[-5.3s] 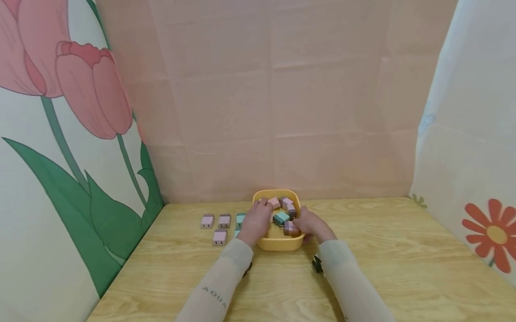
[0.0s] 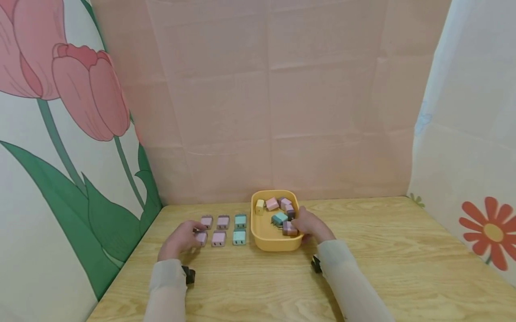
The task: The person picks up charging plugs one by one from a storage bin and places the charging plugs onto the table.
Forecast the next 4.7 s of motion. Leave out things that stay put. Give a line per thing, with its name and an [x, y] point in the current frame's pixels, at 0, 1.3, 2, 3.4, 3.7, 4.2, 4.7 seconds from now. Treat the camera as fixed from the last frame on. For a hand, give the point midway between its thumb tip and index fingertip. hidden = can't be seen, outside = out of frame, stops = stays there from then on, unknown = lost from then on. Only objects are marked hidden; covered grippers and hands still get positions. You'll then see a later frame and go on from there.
lilac charging plug: [289, 228] [289, 228] [289, 228] hidden hidden hidden [278, 231]
left hand: [218, 237] [268, 220] stops
right hand: [310, 219] [310, 219] [310, 220] [294, 228] [288, 230] stops

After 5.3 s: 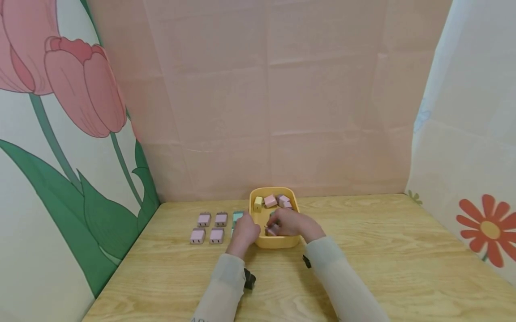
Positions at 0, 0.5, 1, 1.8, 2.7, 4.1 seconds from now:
lilac charging plug: [274, 230] [272, 229] [272, 230] [285, 202] [308, 209] [306, 216]
right hand: [282, 230] [282, 230] [281, 229] [295, 203] [318, 210] [318, 215]

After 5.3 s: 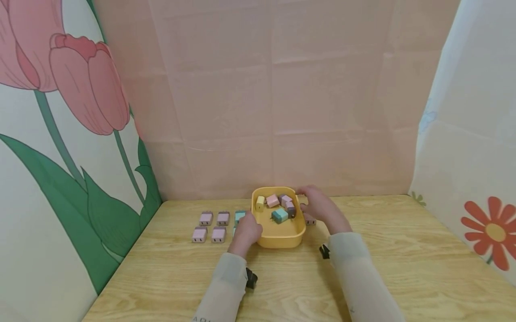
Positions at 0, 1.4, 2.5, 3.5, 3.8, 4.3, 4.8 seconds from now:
teal charging plug: [280, 216] [278, 221] [277, 224] stops
right hand: [311, 200] [291, 221] [288, 226] [286, 224] [287, 228] stops

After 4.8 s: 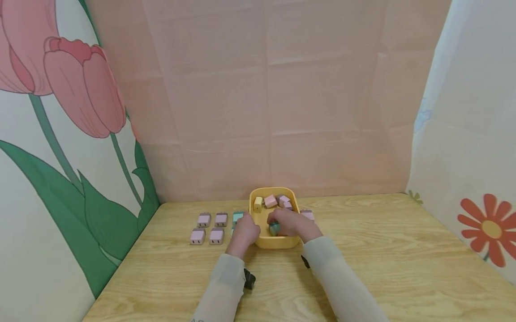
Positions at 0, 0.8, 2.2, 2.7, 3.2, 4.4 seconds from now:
teal charging plug: [274, 228] [275, 220] [328, 208] [327, 212] stops
right hand: [286, 229] [286, 221] [339, 210] unknown

